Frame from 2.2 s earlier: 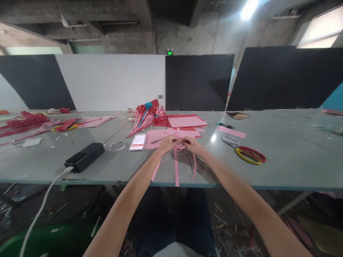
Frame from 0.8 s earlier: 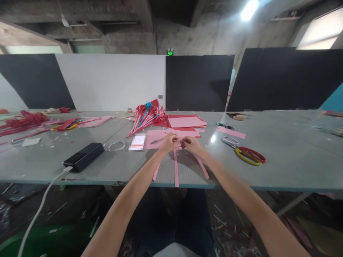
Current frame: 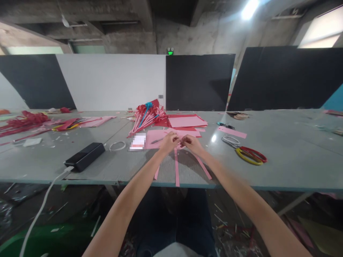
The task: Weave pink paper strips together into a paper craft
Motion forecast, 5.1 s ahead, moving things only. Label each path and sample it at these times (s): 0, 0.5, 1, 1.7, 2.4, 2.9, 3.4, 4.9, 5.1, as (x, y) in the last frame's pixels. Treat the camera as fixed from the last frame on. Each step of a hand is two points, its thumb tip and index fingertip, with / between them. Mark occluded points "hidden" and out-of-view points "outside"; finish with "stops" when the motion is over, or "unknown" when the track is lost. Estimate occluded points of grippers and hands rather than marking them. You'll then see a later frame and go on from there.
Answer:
woven pink paper strip craft: (180, 143) (180, 143) (180, 143) (181, 143) (180, 143) (181, 143) (180, 142) (173, 136) (173, 138)
left hand: (179, 139)/(178, 143) (179, 138)/(178, 141) (181, 138)/(179, 143) (181, 140)/(179, 145) (182, 140)/(179, 145) (181, 140)/(179, 145) (179, 139)/(178, 144) (169, 133)/(164, 130) (170, 135)/(166, 133)
right hand: (181, 142)/(183, 143) (183, 141)/(182, 142) (183, 141)/(182, 142) (184, 143)/(182, 144) (184, 143)/(182, 144) (184, 142)/(183, 143) (183, 141)/(183, 142) (185, 136)/(183, 137) (184, 137)/(183, 136)

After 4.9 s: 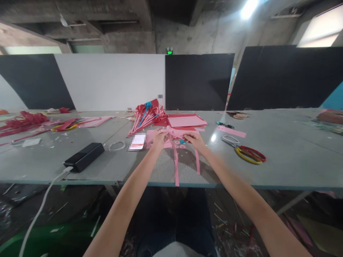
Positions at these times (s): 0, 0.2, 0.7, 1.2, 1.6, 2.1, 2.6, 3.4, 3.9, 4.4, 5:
left hand: (168, 133)/(164, 130) (169, 135)/(166, 133) (175, 137)/(174, 137) (172, 136)/(168, 129) (161, 128)/(149, 120) (172, 140)/(173, 134) (177, 145)/(175, 142) (175, 138)/(171, 141) (168, 132)/(163, 137) (167, 141)/(165, 143) (175, 133)/(172, 137)
right hand: (184, 136)/(182, 136) (183, 137)/(182, 135) (180, 143)/(180, 145) (182, 143)/(180, 144) (181, 143)/(179, 144) (182, 146)/(179, 147) (181, 147)/(179, 149) (182, 141)/(180, 141) (213, 120)/(211, 122) (195, 130)/(196, 124) (179, 141)/(180, 142)

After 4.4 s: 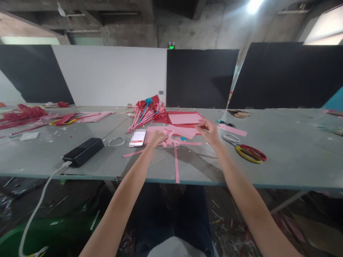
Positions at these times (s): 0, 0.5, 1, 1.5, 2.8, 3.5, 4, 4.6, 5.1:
woven pink paper strip craft: (168, 136) (174, 132) (179, 132) (180, 131) (180, 131) (180, 131) (180, 131) (180, 131) (177, 130)
left hand: (168, 138)/(165, 140) (176, 130)/(173, 134) (181, 133)/(179, 135) unknown
right hand: (196, 127)/(197, 122) (180, 138)/(180, 139) (180, 136)/(185, 133) stops

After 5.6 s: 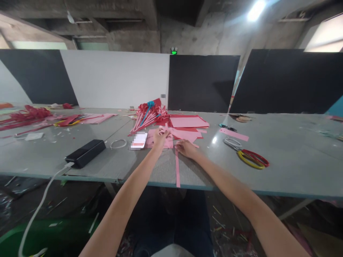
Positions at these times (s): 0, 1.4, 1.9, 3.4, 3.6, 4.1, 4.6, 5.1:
woven pink paper strip craft: (167, 132) (178, 135) stops
single pink paper strip: (177, 168) (192, 165) (199, 162) stops
left hand: (170, 130)/(165, 131) (177, 138)/(180, 135) (178, 139)/(180, 139) (182, 142)/(182, 143) (182, 142)/(182, 144) (182, 141)/(180, 146) (180, 139)/(180, 143) (180, 138)/(180, 141)
right hand: (177, 147)/(176, 149) (184, 141)/(186, 132) (184, 141)/(185, 134) (184, 142)/(187, 134) (184, 142)/(187, 135) (184, 141)/(186, 134) (182, 142)/(185, 137) (184, 140)/(184, 142)

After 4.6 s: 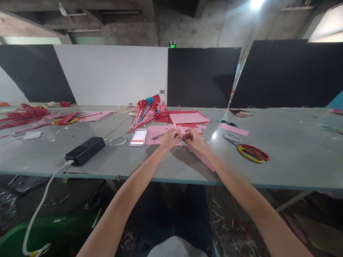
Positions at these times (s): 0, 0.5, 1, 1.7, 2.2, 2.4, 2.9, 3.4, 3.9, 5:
single pink paper strip: (202, 156) (201, 156) (204, 157) (204, 156) (204, 156) (204, 155) (171, 150) (172, 153) stops
left hand: (180, 136)/(179, 139) (180, 134)/(180, 137) (181, 136)/(181, 138) (181, 137)/(181, 140) (177, 132)/(177, 136) (176, 129)/(175, 137) (177, 132)/(179, 130) (182, 131)/(183, 130) (182, 131)/(184, 130) (179, 130)/(178, 130)

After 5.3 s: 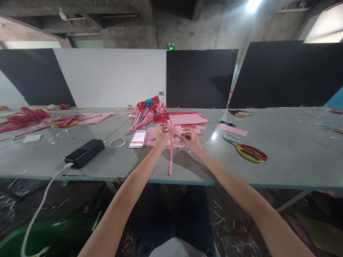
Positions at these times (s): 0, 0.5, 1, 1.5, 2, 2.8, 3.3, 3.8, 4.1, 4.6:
woven pink paper strip craft: (172, 130) (159, 130) (162, 136) (159, 136) (157, 138) (151, 141) stops
single pink paper strip: (171, 156) (166, 150) (167, 153) (165, 155) (165, 158) (167, 165) stops
thin white tape roll: (232, 138) (232, 138) (232, 138) (219, 124) (190, 130) (182, 134) (184, 133) (183, 135) (184, 135) (185, 132)
left hand: (173, 130)/(165, 126) (156, 123)/(149, 121) (164, 133)/(158, 126) (168, 138)/(157, 123) unknown
right hand: (179, 136)/(184, 131) (192, 131)/(195, 128) (225, 137)/(226, 135) (218, 126)/(218, 123) (191, 134)/(189, 133) (185, 140)/(181, 133) (186, 136)/(183, 134) (186, 138)/(184, 138) (187, 139)/(185, 139) (186, 137)/(187, 139)

